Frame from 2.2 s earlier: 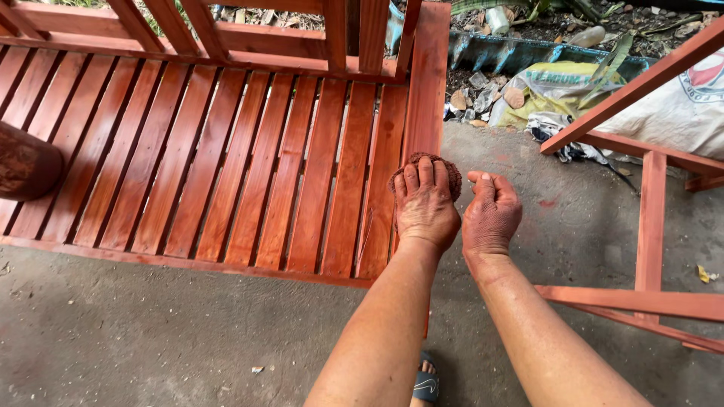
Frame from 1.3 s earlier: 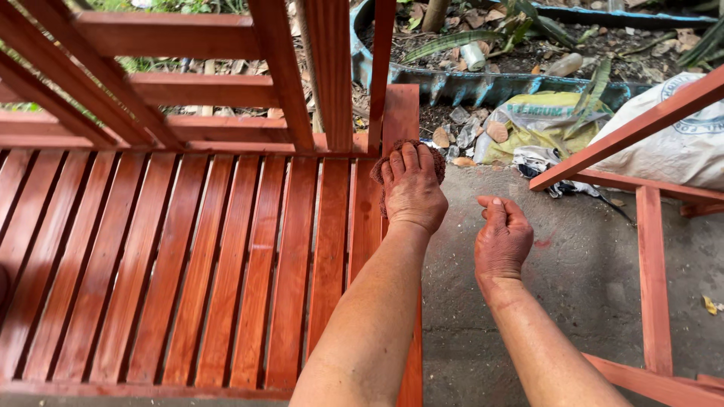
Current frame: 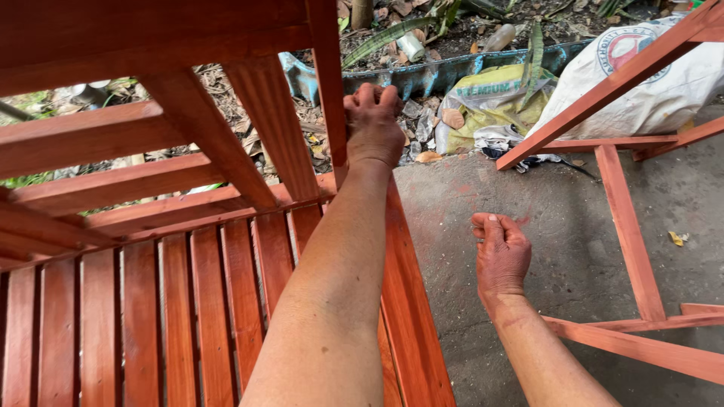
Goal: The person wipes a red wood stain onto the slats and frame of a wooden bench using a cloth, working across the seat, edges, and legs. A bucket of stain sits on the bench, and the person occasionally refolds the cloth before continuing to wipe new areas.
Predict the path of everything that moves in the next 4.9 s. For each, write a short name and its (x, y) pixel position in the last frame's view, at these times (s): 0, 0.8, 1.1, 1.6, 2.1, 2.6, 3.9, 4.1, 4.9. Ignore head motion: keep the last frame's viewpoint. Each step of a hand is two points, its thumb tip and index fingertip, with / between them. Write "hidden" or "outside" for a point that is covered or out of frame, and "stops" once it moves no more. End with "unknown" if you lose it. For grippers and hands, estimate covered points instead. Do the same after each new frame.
reddish-brown stained cloth: (376, 99) (412, 251) (434, 346) outside outside outside (352, 223) (353, 214) (329, 184)
left hand: (386, 121)/(397, 103) (431, 294)/(441, 278) (455, 391)/(470, 374) outside outside outside/(316, 401) (367, 251)/(363, 226) (354, 212)/(339, 201) (326, 179)/(313, 167)
right hand: (489, 217)/(475, 218) (504, 314)/(484, 312) (514, 369)/(492, 365) (505, 401)/(483, 395) outside (515, 348)/(490, 340) (415, 168)/(400, 171) (422, 164)/(405, 165) (420, 169)/(402, 171)

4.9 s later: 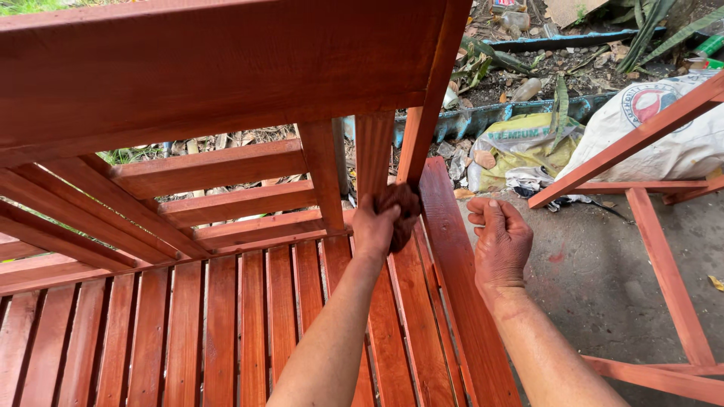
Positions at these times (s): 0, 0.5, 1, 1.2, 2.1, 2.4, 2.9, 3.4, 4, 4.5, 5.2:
reddish-brown stained cloth: (398, 213) (410, 225) (412, 217) (410, 220) (433, 170) (454, 119) (478, 47) (386, 227) (409, 228) (415, 248) (420, 294)
left hand: (397, 208)/(384, 198) (416, 209)/(404, 200) (417, 210)/(404, 189) (415, 218)/(406, 203) (434, 137)/(430, 136) (456, 68)/(461, 65) outside (399, 207)/(394, 190) (415, 216)/(412, 203) (437, 270)/(427, 239) (437, 318)/(442, 299)
right hand: (491, 201)/(473, 202) (500, 212)/(484, 213) (486, 208)/(470, 208) (485, 212)/(469, 214) (502, 222)/(482, 223) (515, 215)/(496, 215) (509, 220)/(491, 220) (491, 229)/(474, 231) (483, 228)/(468, 230) (482, 235)/(466, 237) (489, 257)/(472, 257)

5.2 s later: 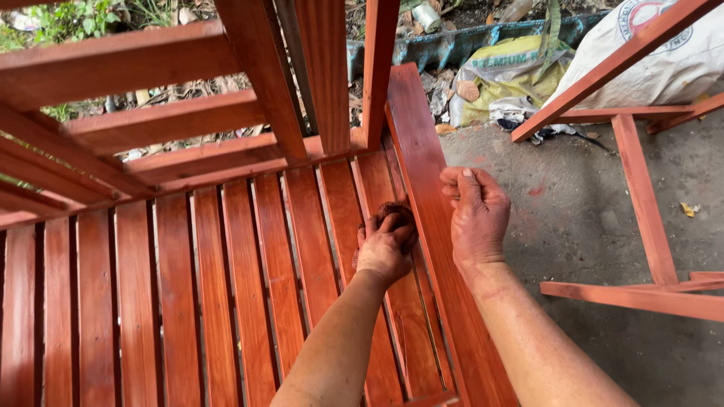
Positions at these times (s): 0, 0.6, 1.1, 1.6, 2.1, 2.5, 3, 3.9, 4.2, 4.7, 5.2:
reddish-brown stained cloth: (394, 223) (423, 354) (405, 343) (378, 170) (397, 264) (428, 379) (329, 168) (369, 388) (345, 347) (295, 181) (299, 250)
left hand: (412, 246)/(416, 227) (439, 400)/(449, 359) (411, 363)/(412, 328) (380, 191)/(379, 159) (390, 297)/(413, 272) outside (329, 185)/(331, 152) outside (335, 336)/(352, 324) (301, 218)/(298, 175) (299, 271)/(304, 262)
right hand: (465, 170)/(447, 172) (463, 264)/(446, 263) (440, 234)/(427, 234) (460, 196)/(448, 196) (433, 189)/(422, 189) (426, 208)/(415, 206) (406, 206)/(393, 205) (384, 225)/(370, 228) (382, 223)/(369, 225) (358, 213)/(345, 217) (338, 247)/(325, 249)

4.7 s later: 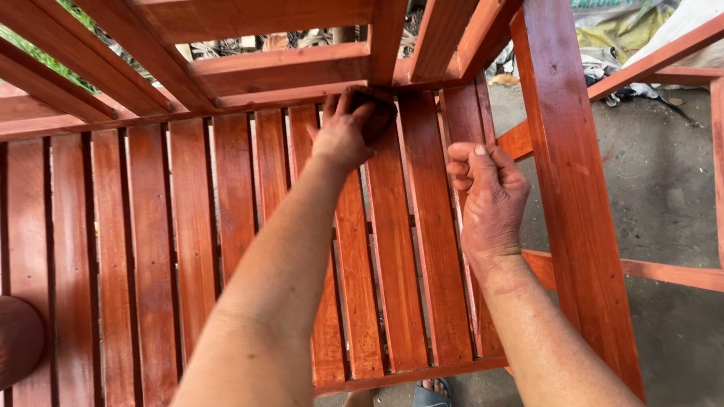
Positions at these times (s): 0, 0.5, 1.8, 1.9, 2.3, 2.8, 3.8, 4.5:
reddish-brown stained cloth: (369, 111) (368, 190) (347, 277) (334, 216) (322, 153) (338, 294) (389, 373) (178, 406)
left hand: (371, 155)/(373, 104) (366, 213)/(373, 204) (329, 254)/(347, 249) (313, 194)/(326, 181) (314, 178)/(316, 128) (330, 296)/(346, 274) (388, 391)/(405, 389) outside
right hand: (477, 146)/(456, 150) (458, 182)/(438, 184) (415, 198)/(399, 199) (419, 190)/(402, 192) (419, 211)/(401, 210) (406, 260)/(390, 257) (401, 350)/(386, 347) outside/(98, 404)

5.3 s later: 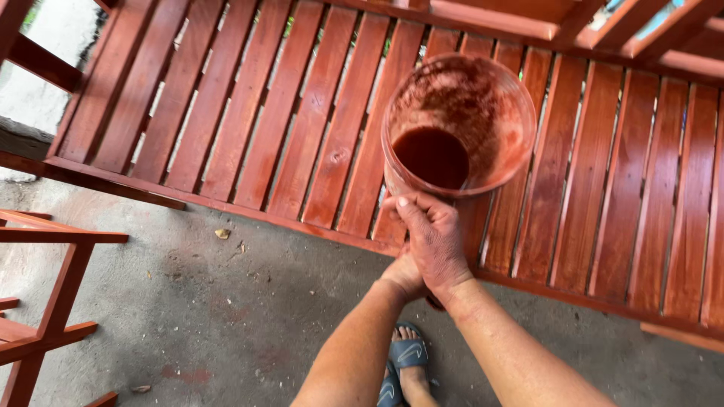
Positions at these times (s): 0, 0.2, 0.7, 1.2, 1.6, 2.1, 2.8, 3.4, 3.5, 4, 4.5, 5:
reddish-brown stained cloth: (434, 301) (425, 299) (400, 294) (249, 229) (151, 203) (129, 195) (245, 192) (295, 250) (303, 250) (303, 253) (295, 277) (293, 281)
left hand: (452, 276)/(459, 249) (453, 281)/(454, 274) (421, 282)/(419, 282) (246, 237)/(251, 237) (144, 212)/(146, 212) (134, 211)/(128, 194) (235, 197)/(247, 162) (285, 268)/(292, 238) (295, 272)/(298, 242) (302, 272)/(305, 243) (286, 293)/(303, 264) (291, 290)/(309, 261)
right hand: (400, 200)/(386, 204) (368, 195)/(356, 200) (323, 153)/(312, 157) (200, 131)/(192, 135) (157, 126)/(152, 130) (191, 181)/(190, 182) (272, 226)/(278, 216) (328, 213)/(325, 199) (320, 212)/(320, 196) (317, 213)/(318, 204) (319, 241)/(319, 235) (314, 246)/(316, 240)

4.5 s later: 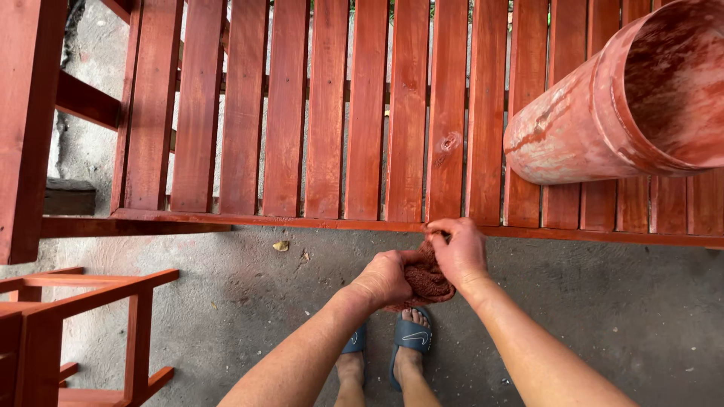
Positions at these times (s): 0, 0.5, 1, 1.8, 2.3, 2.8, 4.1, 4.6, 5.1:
reddish-brown stained cloth: (427, 278) (424, 283) (457, 258) (478, 288) (480, 283) (489, 299) (519, 281) (522, 256) (506, 291)
left hand: (434, 298)/(435, 263) (435, 294)/(437, 258) (471, 267)/(462, 242) (473, 302)/(484, 266) (481, 284)/(489, 255) (488, 305)/(499, 273) (504, 300)/(501, 271) (535, 287)/(515, 253) (491, 311)/(491, 277)
right hand: (433, 236)/(431, 228) (429, 241)/(429, 235) (460, 205)/(459, 196) (487, 238)/(482, 233) (491, 224)/(490, 215) (504, 247)/(500, 239) (539, 242)/(538, 248) (533, 215)/(534, 209) (507, 249)/(513, 258)

